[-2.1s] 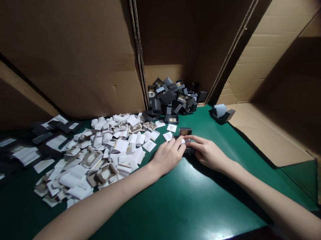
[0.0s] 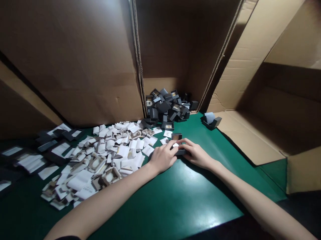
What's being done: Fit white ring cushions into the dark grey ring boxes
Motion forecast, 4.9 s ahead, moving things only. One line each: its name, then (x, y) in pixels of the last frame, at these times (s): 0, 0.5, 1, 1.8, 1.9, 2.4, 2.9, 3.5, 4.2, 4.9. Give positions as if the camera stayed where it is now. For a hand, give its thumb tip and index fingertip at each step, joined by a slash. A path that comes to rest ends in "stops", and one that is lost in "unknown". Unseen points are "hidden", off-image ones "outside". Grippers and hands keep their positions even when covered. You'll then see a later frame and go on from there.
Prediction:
dark grey ring box: (179, 145) (178, 147) (190, 158) (189, 158) (189, 159) (189, 158) (189, 159) (190, 160) (179, 148) (179, 147)
white square lid card: (165, 141) (165, 141) (165, 141) (165, 141) (165, 141) (165, 141) (165, 141) (168, 140) (183, 133) (183, 130)
white ring cushion: (176, 145) (177, 147) (188, 160) (188, 160) (188, 160) (188, 160) (188, 160) (189, 162) (178, 148) (179, 148)
left hand: (174, 156)/(178, 149) (174, 158)/(177, 152) (182, 163)/(181, 164) (180, 163)/(182, 163) (180, 163)/(182, 163) (181, 163)/(183, 163) (182, 164)/(182, 163) (182, 164)/(183, 163) (174, 159)/(177, 152) (174, 158)/(177, 152)
right hand: (185, 155)/(176, 151) (187, 133)/(186, 131) (184, 130)/(182, 129) (182, 128)/(180, 128) (182, 128)/(180, 128) (181, 128)/(180, 129) (169, 142)/(166, 136) (171, 138)/(169, 138) (186, 131)/(185, 128) (185, 131)/(187, 129)

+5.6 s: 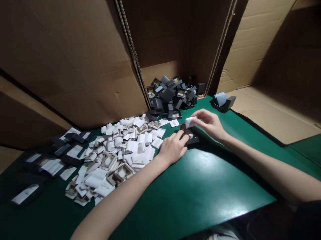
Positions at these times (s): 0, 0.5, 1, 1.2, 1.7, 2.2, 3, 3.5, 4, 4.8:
white square lid card: (191, 122) (185, 128) (186, 127) stops
right hand: (193, 120)/(193, 118) (190, 124)/(192, 126) (191, 125)/(193, 125) (190, 126)/(191, 126) (190, 126)/(189, 127) (188, 127)/(186, 121) (189, 131)/(186, 127) stops

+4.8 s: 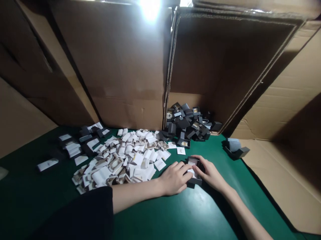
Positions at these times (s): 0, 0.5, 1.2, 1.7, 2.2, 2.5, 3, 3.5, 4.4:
right hand: (194, 165)/(191, 157) (194, 161)/(190, 156) (174, 146)/(172, 148) (199, 152)/(196, 153) (198, 152)/(195, 153) (183, 152)/(180, 151) (171, 153)/(166, 151) (169, 156)/(166, 155) unknown

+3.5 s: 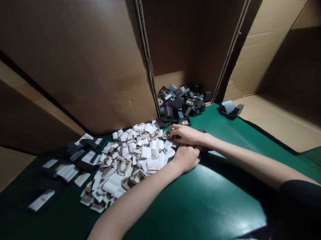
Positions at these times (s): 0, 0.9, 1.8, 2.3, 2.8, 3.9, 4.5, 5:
dark grey ring box: (204, 145) (203, 142) (203, 141) (203, 141) (203, 141) (201, 135) (201, 137) (201, 138)
white folded insert: (169, 133) hidden (206, 127) (207, 131) (212, 126) (206, 140) (200, 142) (198, 144)
left hand: (198, 155)/(199, 147) (197, 153)/(201, 147) (196, 152)/(203, 145) (196, 152)/(203, 145) (201, 152)/(203, 145) (198, 148)/(204, 134) (201, 149)/(200, 135) (197, 148)/(197, 145)

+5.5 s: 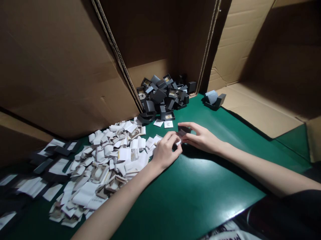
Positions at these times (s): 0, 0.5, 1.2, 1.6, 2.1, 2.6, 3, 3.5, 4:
white folded insert: (179, 141) (179, 140) (178, 140) (180, 137) (180, 137) (181, 137) (182, 138) (184, 140) (189, 142)
left hand: (178, 144)/(180, 143) (178, 144)/(180, 146) (182, 144)/(181, 145) (182, 146)/(186, 138) (180, 146)/(186, 138) (177, 144)/(188, 138) (176, 145)/(187, 139) (184, 145)/(188, 142) (189, 151)/(193, 145)
right hand: (185, 140)/(182, 138) (185, 139)/(183, 138) (188, 139)/(185, 140) (190, 132)/(184, 132) (185, 133)/(181, 131) (185, 132)/(184, 133) (184, 131)/(187, 133) (185, 132)/(188, 136) (188, 134)/(191, 136)

